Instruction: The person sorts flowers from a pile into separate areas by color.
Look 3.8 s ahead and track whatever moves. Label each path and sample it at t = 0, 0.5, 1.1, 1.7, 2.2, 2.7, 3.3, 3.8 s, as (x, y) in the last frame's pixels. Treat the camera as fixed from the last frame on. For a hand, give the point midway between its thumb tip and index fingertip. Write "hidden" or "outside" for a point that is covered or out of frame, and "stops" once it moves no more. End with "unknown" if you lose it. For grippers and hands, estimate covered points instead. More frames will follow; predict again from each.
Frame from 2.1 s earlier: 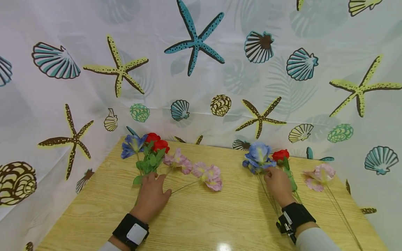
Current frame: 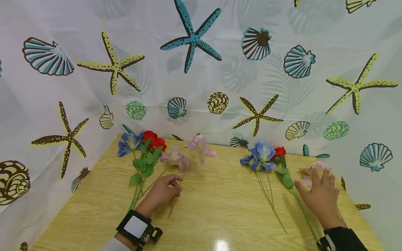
pink flower: (200, 148) (200, 142) (220, 155) (226, 160) (230, 161) (239, 160) (261, 155) (306, 148)
left hand: (185, 181) (199, 185) (222, 200) (226, 207) (208, 194) (181, 183) (168, 179) (161, 179)
right hand: (299, 171) (277, 171) (233, 179) (222, 182) (226, 182) (235, 180) (261, 174) (302, 165)

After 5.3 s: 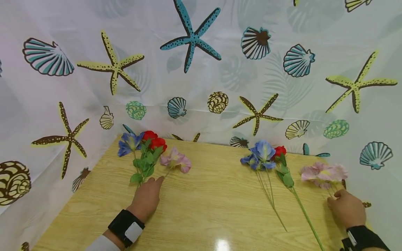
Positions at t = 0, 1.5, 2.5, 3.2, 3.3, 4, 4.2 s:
pink flower: (325, 174) (313, 175) stops
pink flower: (177, 160) (197, 149) (228, 156) (228, 158) (230, 159) (240, 162) (249, 161)
left hand: (164, 181) (197, 184) (221, 196) (226, 205) (225, 205) (182, 180) (161, 177)
right hand: (328, 194) (285, 172) (230, 175) (225, 179) (226, 179) (238, 182) (247, 182)

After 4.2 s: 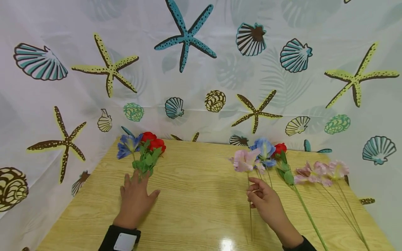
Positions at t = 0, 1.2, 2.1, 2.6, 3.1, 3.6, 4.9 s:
pink flower: (247, 160) (338, 156) (336, 167) stops
red rose with leafy stem: (148, 137) (148, 137) (147, 137) (146, 126) (166, 114) (185, 108) (235, 129)
left hand: (159, 178) (143, 186) (139, 183) (143, 182) (159, 180) (181, 183) (225, 212)
right hand: (246, 182) (334, 173) (338, 185) (344, 186) (325, 181) (294, 174) (225, 186)

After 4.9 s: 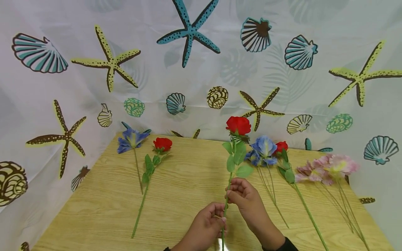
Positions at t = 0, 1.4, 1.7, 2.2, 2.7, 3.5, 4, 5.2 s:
red rose with leafy stem: (239, 125) (275, 126) (284, 130) (284, 141) (296, 148) stops
red rose with leafy stem: (163, 144) (163, 144) (163, 144) (163, 144) (163, 144) (159, 144) (150, 141) (168, 123)
left hand: (227, 209) (177, 173) (169, 177) (160, 177) (151, 185) (140, 195) (144, 188) (175, 178)
right hand: (227, 183) (280, 173) (294, 173) (303, 182) (306, 180) (341, 180) (341, 182) (281, 178)

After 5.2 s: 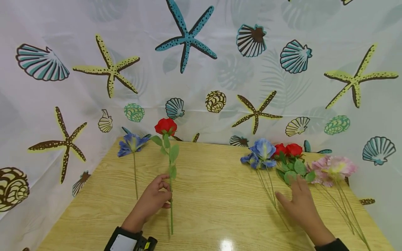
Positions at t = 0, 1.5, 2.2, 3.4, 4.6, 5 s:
red rose with leafy stem: (166, 127) (201, 122) (218, 123) (283, 132) (286, 145) (286, 145)
left hand: (175, 182) (215, 189) (193, 179) (149, 170) (135, 174) (135, 182)
right hand: (280, 180) (216, 211) (227, 209) (291, 205) (315, 203) (332, 193)

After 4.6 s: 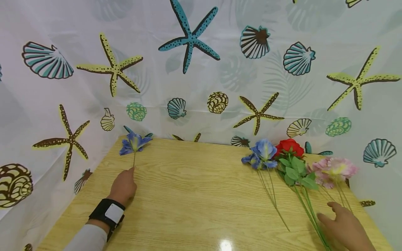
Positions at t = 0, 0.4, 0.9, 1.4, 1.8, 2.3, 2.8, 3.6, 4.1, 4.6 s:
blue flower: (134, 143) (131, 144) (157, 139) (188, 137) (216, 137) (225, 133) (239, 146) (249, 147) (259, 152) hidden
left hand: (137, 173) (136, 180) (154, 179) (183, 182) (206, 186) (215, 188) (228, 205) (211, 191) (188, 179) unknown
right hand: (316, 204) (333, 194) (327, 194) (303, 187) (272, 179) (241, 174) (229, 177) (242, 177) (255, 178) unknown

